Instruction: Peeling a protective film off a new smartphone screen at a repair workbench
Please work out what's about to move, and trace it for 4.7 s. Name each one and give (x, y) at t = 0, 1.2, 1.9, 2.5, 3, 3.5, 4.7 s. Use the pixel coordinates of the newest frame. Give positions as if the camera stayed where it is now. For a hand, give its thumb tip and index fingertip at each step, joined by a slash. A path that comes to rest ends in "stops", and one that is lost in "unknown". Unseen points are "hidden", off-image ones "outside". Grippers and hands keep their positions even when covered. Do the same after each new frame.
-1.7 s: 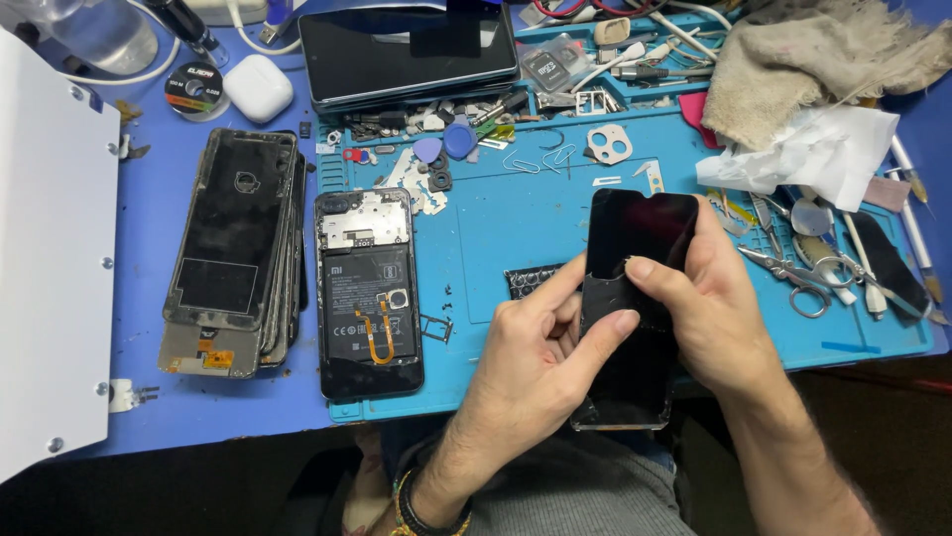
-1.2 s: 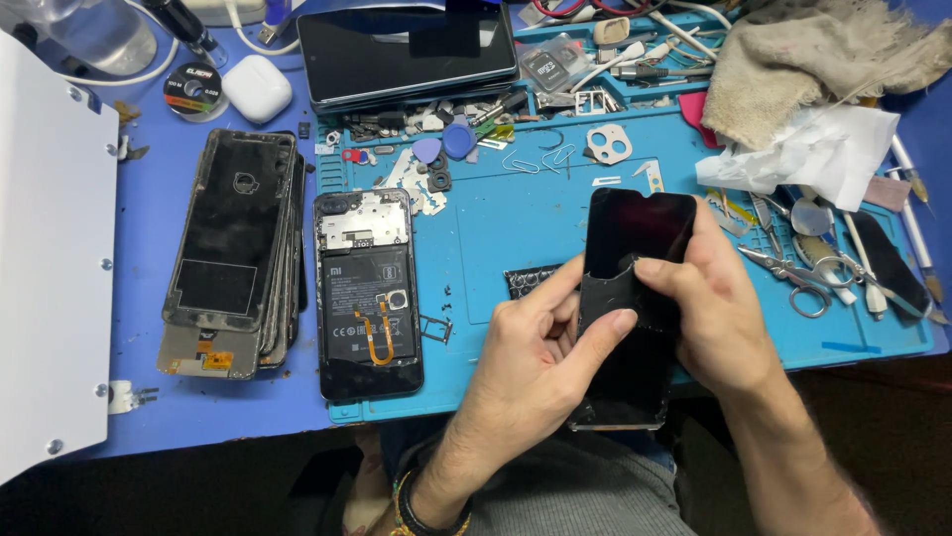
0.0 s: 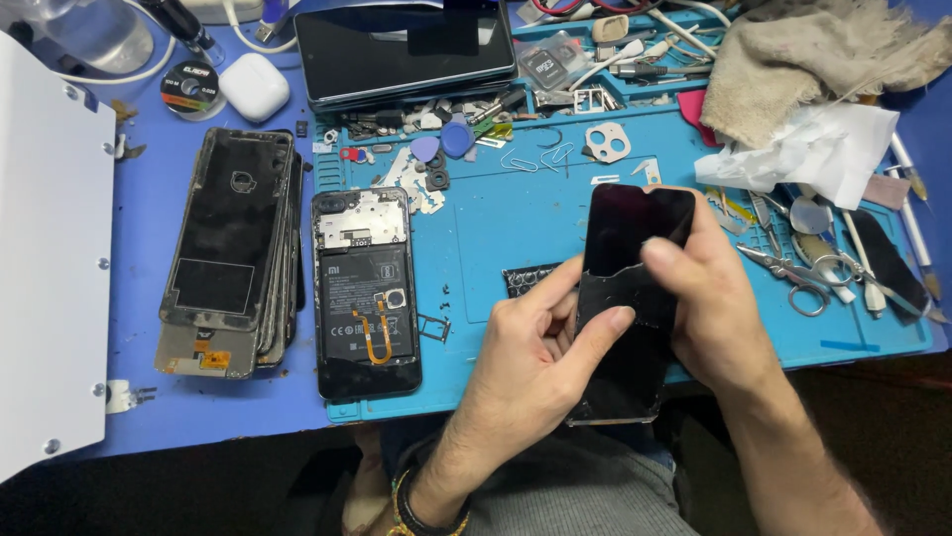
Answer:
black smartphone screen with torn film: (631, 304) (630, 306) (624, 309) (621, 307) (611, 300) stops
left hand: (627, 316)/(630, 275) (627, 316)/(630, 284) (622, 314)/(629, 260) (620, 311)/(629, 276) (604, 301)/(603, 258) (613, 311)/(605, 296) (612, 311)/(610, 308)
right hand: (652, 249)/(642, 214) (613, 258)/(634, 203) (626, 261)/(630, 212) (615, 262)/(626, 217) (692, 239)/(649, 205) (624, 255)/(601, 242) (636, 262)/(600, 229)

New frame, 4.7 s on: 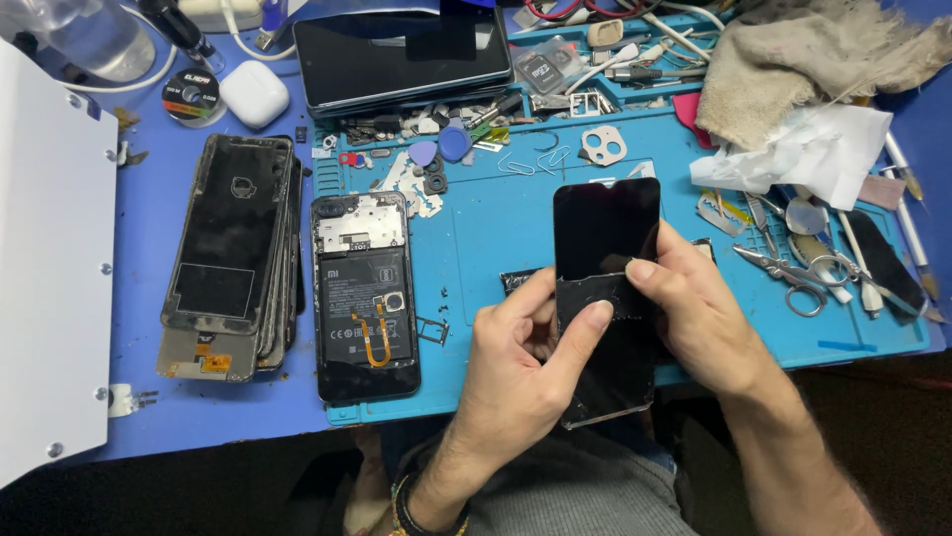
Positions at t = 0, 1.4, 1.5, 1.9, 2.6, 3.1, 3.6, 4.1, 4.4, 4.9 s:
black smartphone screen with torn film: (607, 302) (594, 298) (598, 299) (595, 301) (596, 308) (594, 311) (593, 307) (588, 295) stops
left hand: (607, 312)/(605, 309) (590, 299)/(594, 291) (593, 302)/(595, 297) (592, 304)/(592, 303) (593, 302)/(589, 320) (591, 307)/(593, 303) (585, 301)/(588, 286) (576, 294)/(577, 290) (587, 300)/(585, 294) (588, 298)/(585, 299)
right hand: (631, 263)/(596, 230) (616, 252)/(614, 290) (627, 260)/(615, 284) (629, 249)/(633, 317) (638, 266)/(631, 317) (636, 267)/(619, 316) (639, 259)/(635, 329) (666, 242)/(629, 266) (645, 245)/(651, 293) (645, 238)/(646, 286)

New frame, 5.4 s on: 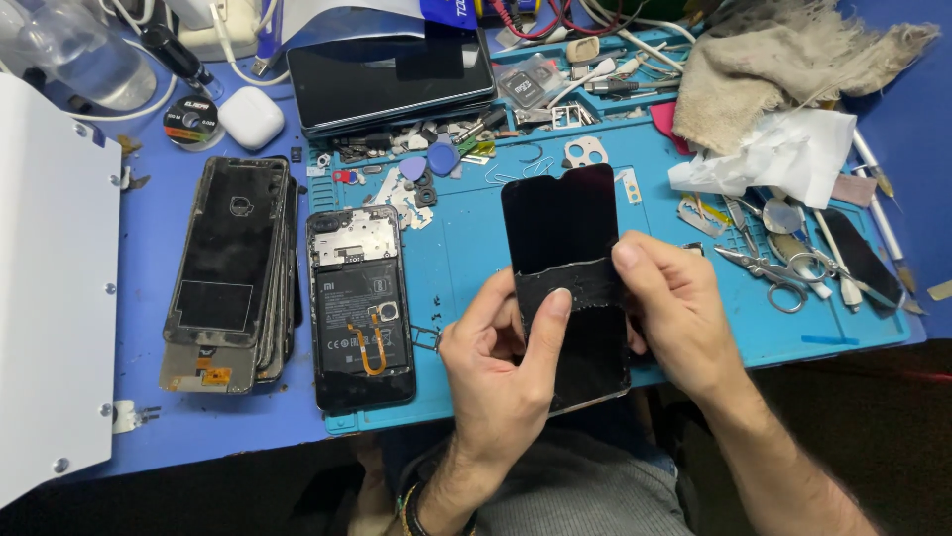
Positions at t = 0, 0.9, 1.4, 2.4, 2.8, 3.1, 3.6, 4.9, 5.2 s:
left hand: (560, 296)/(557, 285) (564, 296)/(561, 292) (559, 294)/(555, 297) (553, 294)/(548, 281) (554, 294)/(556, 282) (549, 296)/(547, 285) (563, 301)/(563, 292) (561, 303)/(562, 301) (567, 301)/(564, 306)
right hand: (620, 247)/(632, 302) (620, 271)/(609, 284) (611, 276)/(600, 281) (616, 257)/(633, 300) (617, 251)/(639, 296) (612, 274)/(597, 288) (601, 259)/(575, 281) (605, 283)/(564, 258) (657, 229)/(583, 281)

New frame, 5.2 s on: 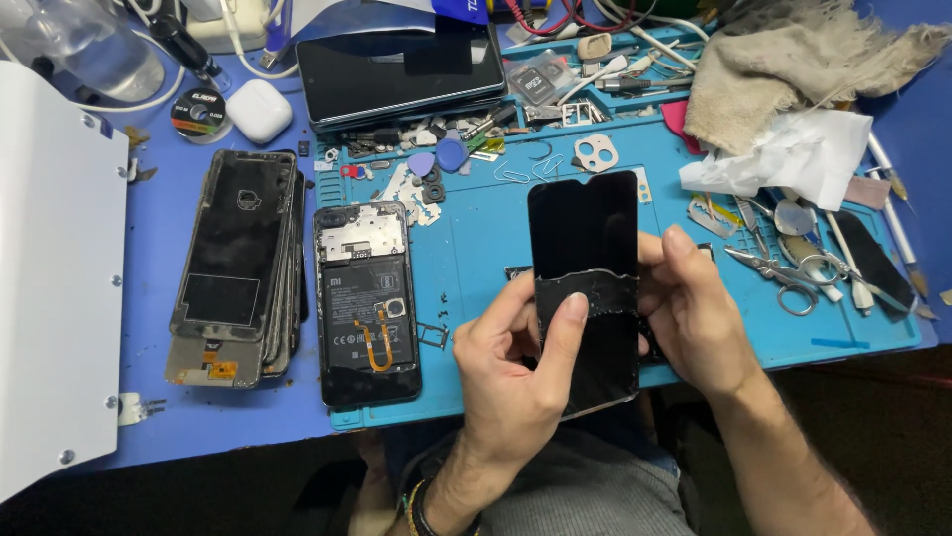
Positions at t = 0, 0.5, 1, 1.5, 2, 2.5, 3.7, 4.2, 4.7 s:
black smartphone screen with torn film: (586, 295) (572, 293) (598, 286) (643, 276) (714, 264) (696, 271) (729, 241) (701, 244) (679, 260)
left hand: (579, 301)/(575, 306) (557, 289)/(561, 282) (566, 290)/(535, 222) (532, 285)/(577, 281) (560, 300)/(535, 245) (630, 305)/(630, 318) (553, 484)/(559, 486) (215, 479)/(181, 531) (460, 498)/(447, 525)
right hand: (670, 229)/(593, 281) (633, 255)/(650, 238) (642, 256)/(639, 262) (683, 236)/(650, 245) (752, 216)/(762, 262) (748, 237)/(719, 248) (788, 207)/(757, 204) (753, 202)/(709, 197) (743, 225)/(695, 203)

